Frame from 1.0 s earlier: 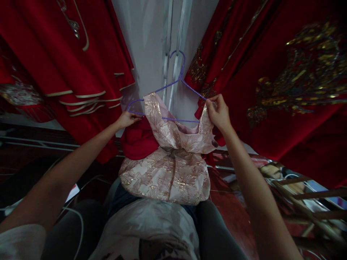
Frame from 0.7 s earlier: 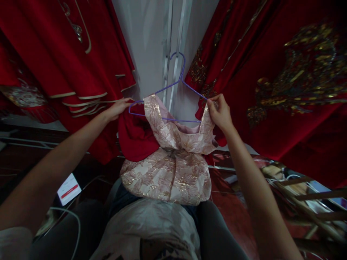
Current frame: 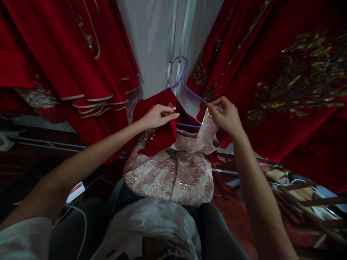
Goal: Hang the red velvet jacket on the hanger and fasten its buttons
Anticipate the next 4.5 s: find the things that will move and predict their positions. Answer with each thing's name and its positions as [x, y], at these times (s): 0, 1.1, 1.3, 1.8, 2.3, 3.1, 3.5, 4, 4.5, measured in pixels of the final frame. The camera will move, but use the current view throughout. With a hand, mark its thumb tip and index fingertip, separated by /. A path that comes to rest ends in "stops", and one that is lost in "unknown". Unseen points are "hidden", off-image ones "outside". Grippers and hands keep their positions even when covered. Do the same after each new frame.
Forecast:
red velvet jacket: [157, 126] [158, 118] [161, 114] [169, 114] [171, 121] [172, 112] [173, 119] stops
pink brocade dress: [173, 166] [168, 177] stops
left hand: [179, 110]/[173, 116] [164, 97]/[160, 99] [164, 98]/[159, 99] [164, 99]/[160, 98] [164, 99]/[160, 102] [160, 119]/[158, 113] [173, 130]/[174, 130] [171, 126]/[171, 124] [173, 127]/[173, 125]

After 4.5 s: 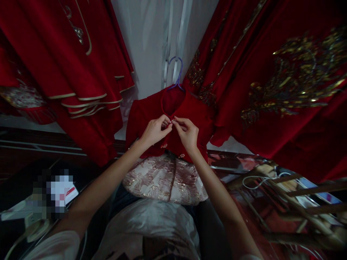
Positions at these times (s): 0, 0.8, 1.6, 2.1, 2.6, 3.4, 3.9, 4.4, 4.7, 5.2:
red velvet jacket: [170, 117] [171, 117] [171, 119] [172, 125] [172, 124] [170, 125] [169, 122] [169, 122] [169, 121] [170, 126]
left hand: [171, 126]/[171, 124] [174, 125]/[174, 124] [173, 127]/[176, 126] [171, 141]/[167, 135] [165, 135]/[164, 132] [159, 137]/[150, 129] [154, 133]/[151, 128] [153, 131]/[152, 128] [153, 133]/[151, 130] [156, 148]/[153, 144]
right hand: [176, 123]/[175, 119] [175, 128]/[175, 114] [186, 136]/[187, 126] [178, 139]/[176, 135] [166, 142]/[170, 135] [161, 143]/[165, 137] [156, 129]/[157, 127] [157, 128]/[156, 127] [160, 129]/[156, 129] [178, 146]/[175, 146]

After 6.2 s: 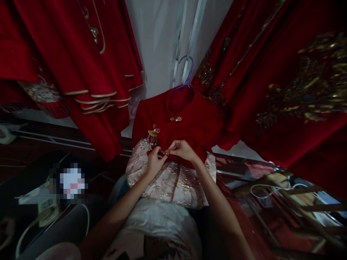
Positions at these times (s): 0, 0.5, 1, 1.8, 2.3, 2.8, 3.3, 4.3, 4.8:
red velvet jacket: [176, 126] [176, 127] [176, 127] [176, 127] [177, 127] [177, 127] [177, 127] [182, 130] [181, 129]
left hand: [166, 154]/[164, 151] [164, 151]/[163, 148] [163, 152]/[163, 149] [165, 153]/[163, 150] [167, 153]/[165, 151] [168, 152]/[165, 152] [161, 138]/[160, 137] [179, 122]/[180, 119] [181, 119]/[180, 119]
right hand: [167, 152]/[170, 151] [167, 148]/[169, 148] [167, 148]/[167, 148] [170, 148]/[168, 146] [175, 149]/[174, 148] [171, 151]/[171, 149] [176, 155]/[175, 152] [191, 167]/[186, 163] [192, 136]/[189, 131]

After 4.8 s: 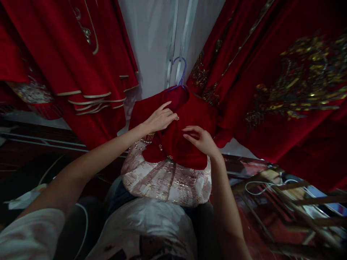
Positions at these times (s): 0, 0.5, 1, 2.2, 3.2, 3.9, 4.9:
red velvet jacket: [173, 128] [170, 109] [141, 128] [140, 141] stops
pink brocade dress: [168, 183] [168, 183] [170, 162] [169, 164] [170, 165] [171, 163] [171, 160]
right hand: [185, 135]/[183, 130] [181, 107]/[195, 107] [208, 101]/[209, 106] [217, 127]/[217, 130] [230, 122]/[228, 123] [209, 102]/[208, 106] [210, 100]/[210, 105]

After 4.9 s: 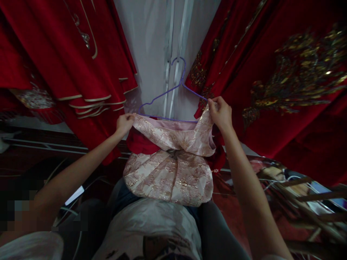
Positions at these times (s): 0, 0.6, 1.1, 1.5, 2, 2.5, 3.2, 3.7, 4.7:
red velvet jacket: [140, 143] [140, 143] [140, 143] [140, 139] [135, 132] [159, 120] [162, 112] [164, 113] [169, 126]
pink brocade dress: [172, 160] [172, 160] [171, 160] [171, 159] [172, 160] [174, 165] [168, 181] stops
left hand: [133, 115]/[134, 116] [132, 115]/[134, 116] [150, 98]/[151, 102] [146, 125]/[144, 119] [135, 98]/[134, 99] [163, 102]/[161, 105] [160, 103]/[158, 104] [162, 105]/[159, 106] [170, 126]/[171, 120]
right hand: [209, 99]/[210, 104] [209, 99]/[210, 104] [208, 101]/[209, 105] [207, 102]/[207, 107] [208, 102]/[209, 107] [201, 104]/[206, 113] [211, 106]/[212, 98] [205, 120]/[211, 113] [175, 123]/[177, 119]

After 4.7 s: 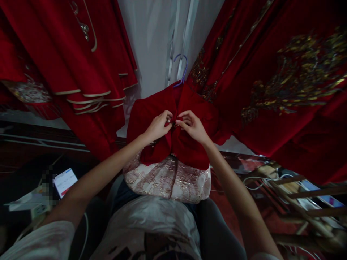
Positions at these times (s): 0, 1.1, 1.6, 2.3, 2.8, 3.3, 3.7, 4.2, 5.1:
left hand: [172, 124]/[173, 118] [173, 123]/[174, 122] [178, 123]/[178, 121] [178, 154]/[177, 150] [164, 139]/[164, 137] [159, 136]/[154, 129] [158, 134]/[155, 129] [157, 132]/[156, 129] [163, 153]/[161, 148]
right hand: [178, 121]/[179, 117] [177, 121]/[176, 116] [179, 127]/[181, 112] [189, 130]/[189, 123] [163, 145]/[168, 136] [166, 132]/[167, 129] [161, 128]/[159, 126] [161, 127]/[159, 126] [175, 149]/[172, 142]

